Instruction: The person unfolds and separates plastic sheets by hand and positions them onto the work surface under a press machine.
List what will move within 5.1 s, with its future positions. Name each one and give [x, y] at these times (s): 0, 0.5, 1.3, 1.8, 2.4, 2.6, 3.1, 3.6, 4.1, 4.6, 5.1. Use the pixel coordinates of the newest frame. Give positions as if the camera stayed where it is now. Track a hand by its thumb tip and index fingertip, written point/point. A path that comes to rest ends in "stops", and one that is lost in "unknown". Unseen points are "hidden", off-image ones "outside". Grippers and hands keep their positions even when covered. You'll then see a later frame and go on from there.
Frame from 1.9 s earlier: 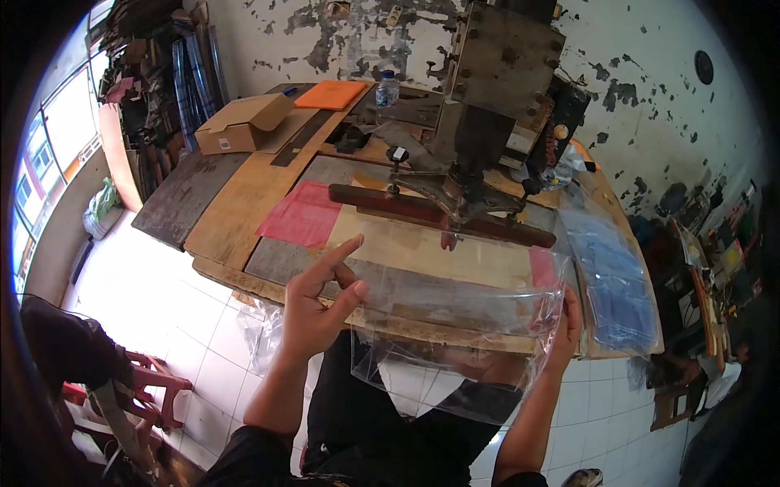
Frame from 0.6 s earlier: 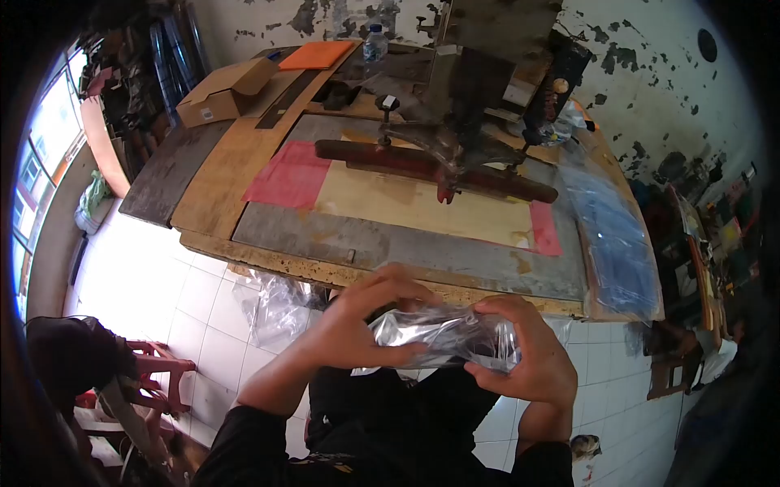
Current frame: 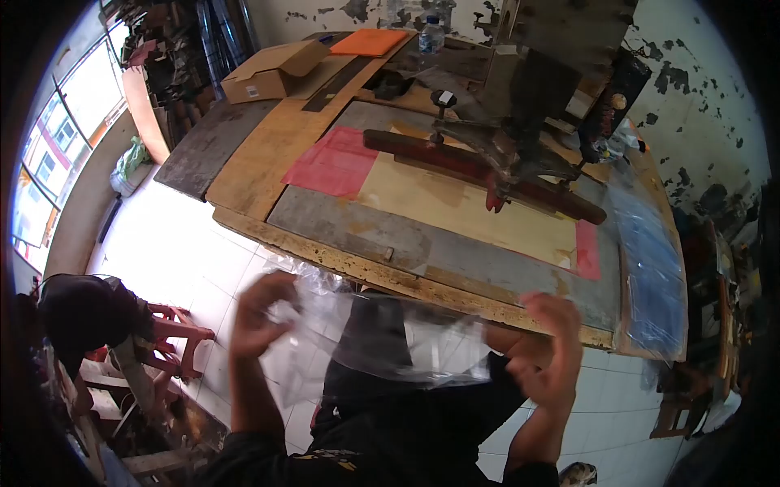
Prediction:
clear plastic sheet: [372, 347] [303, 299] [302, 292] [302, 294] [298, 292] [300, 299] stops
clear plastic sheet: hidden hidden hidden hidden hidden hidden hidden hidden [653, 277] [654, 279] [721, 279]
left hand: [290, 328]/[287, 276] [246, 324]/[236, 319] [316, 302]/[300, 295] [306, 374]/[302, 386] [340, 273]/[324, 256] [341, 313]/[329, 301] [307, 400]/[297, 390] [404, 343]/[410, 329] [494, 328]/[512, 291] [496, 326]/[504, 292] [502, 332]/[514, 287]
right hand: [501, 361]/[527, 309] [542, 320]/[543, 305] [541, 324]/[543, 305] [541, 324]/[542, 305] [540, 325]/[543, 307] [541, 325]/[543, 307] [541, 325]/[542, 307] [579, 322]/[597, 301] [650, 293]/[658, 294] [654, 291]/[659, 299] unknown

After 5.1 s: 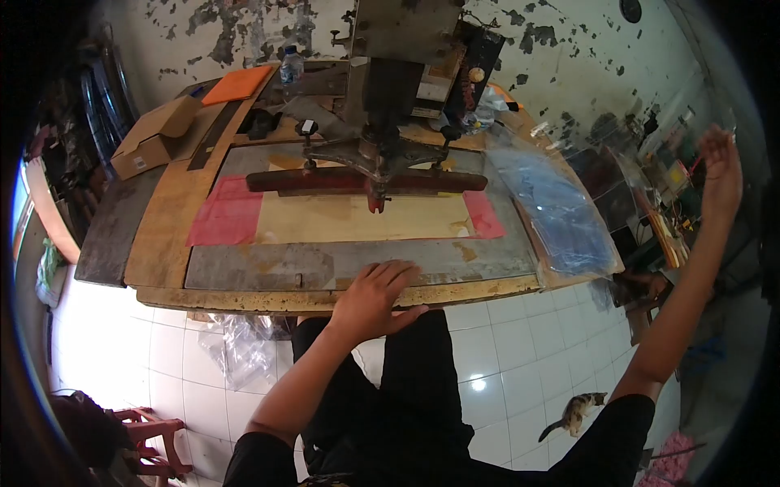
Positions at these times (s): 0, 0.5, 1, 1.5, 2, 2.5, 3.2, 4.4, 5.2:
clear plastic sheet: [622, 189] [609, 323] [594, 303] [572, 275] [488, 275] [421, 304] [373, 327] [388, 340] [384, 349]
left hand: [424, 311]/[418, 269] [541, 439]/[560, 333] [474, 382]/[455, 315] [412, 311]/[428, 306] [327, 302]/[336, 301] [274, 303]/[286, 325] [264, 302]/[290, 313] [277, 277]/[288, 299] [328, 294]/[354, 302]

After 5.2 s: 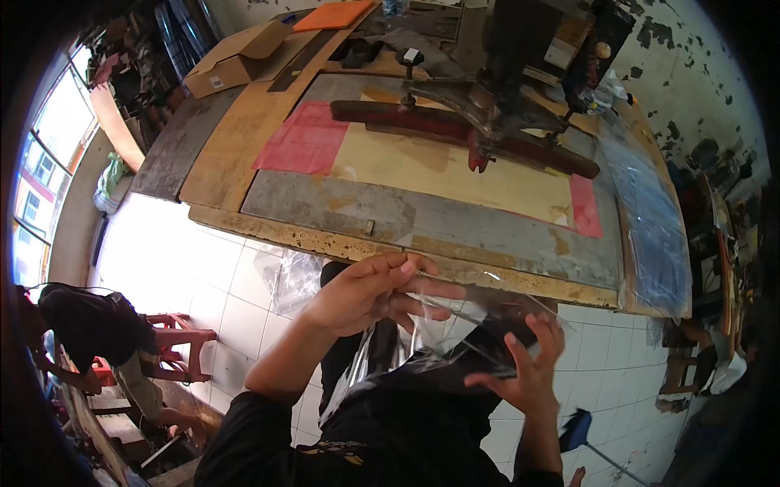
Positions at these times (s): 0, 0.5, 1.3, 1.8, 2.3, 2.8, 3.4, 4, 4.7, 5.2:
clear plastic sheet: [445, 335] [435, 329] [479, 345] [469, 358] [447, 345] [488, 346] [461, 359] [462, 356] [472, 341] [464, 314]
left hand: [400, 258]/[427, 274] [382, 245]/[395, 276] [423, 299]/[438, 307] [446, 322]/[447, 306] [421, 272]/[422, 267] [440, 308]/[448, 289] [459, 324]/[473, 301] [458, 323]/[448, 286] [415, 305]/[408, 301] [398, 275]/[392, 249]
right hand: [475, 378]/[511, 335] [489, 341]/[502, 323] [590, 342]/[578, 337] [521, 336]/[515, 329] [445, 375]/[498, 310] [550, 344]/[547, 319] [472, 338]/[481, 299] [480, 310]/[479, 291] [555, 272]/[545, 269] [578, 249]/[568, 251]

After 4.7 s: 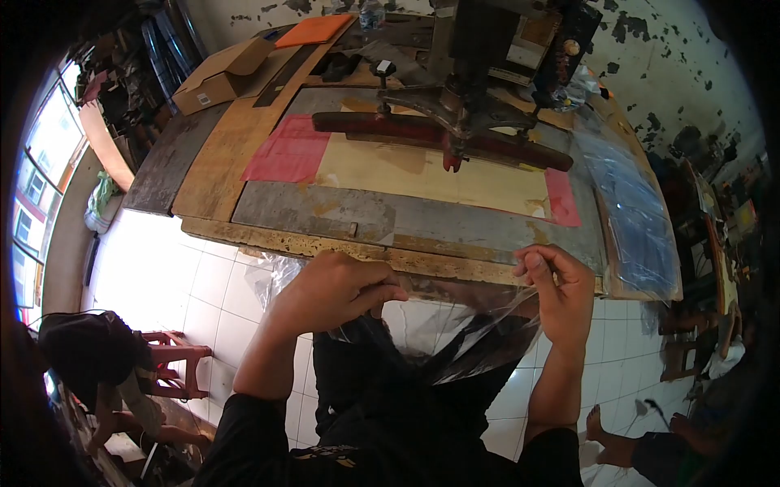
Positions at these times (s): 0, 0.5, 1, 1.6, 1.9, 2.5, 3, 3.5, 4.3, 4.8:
clear plastic sheet: [453, 326] [445, 302] [453, 271] [456, 269] [456, 270] [447, 264] [441, 245] [441, 238] [438, 233] [432, 233]
left hand: [397, 295]/[390, 292] [380, 268]/[373, 244] [379, 218]/[382, 188] [381, 219]/[388, 192] [378, 217]/[385, 190] [371, 183]/[378, 171] [370, 173]/[383, 159] [397, 204]/[396, 164] [381, 193]/[385, 172] [370, 199]/[381, 171]
right hand: [528, 254]/[519, 254] [552, 233]/[543, 236] [567, 226]/[558, 230] [573, 225]/[562, 230] [575, 225]/[564, 230] [532, 194]/[535, 193] [516, 184]/[517, 179] [502, 218]/[518, 181] [512, 207]/[514, 180] [512, 204]/[512, 178]

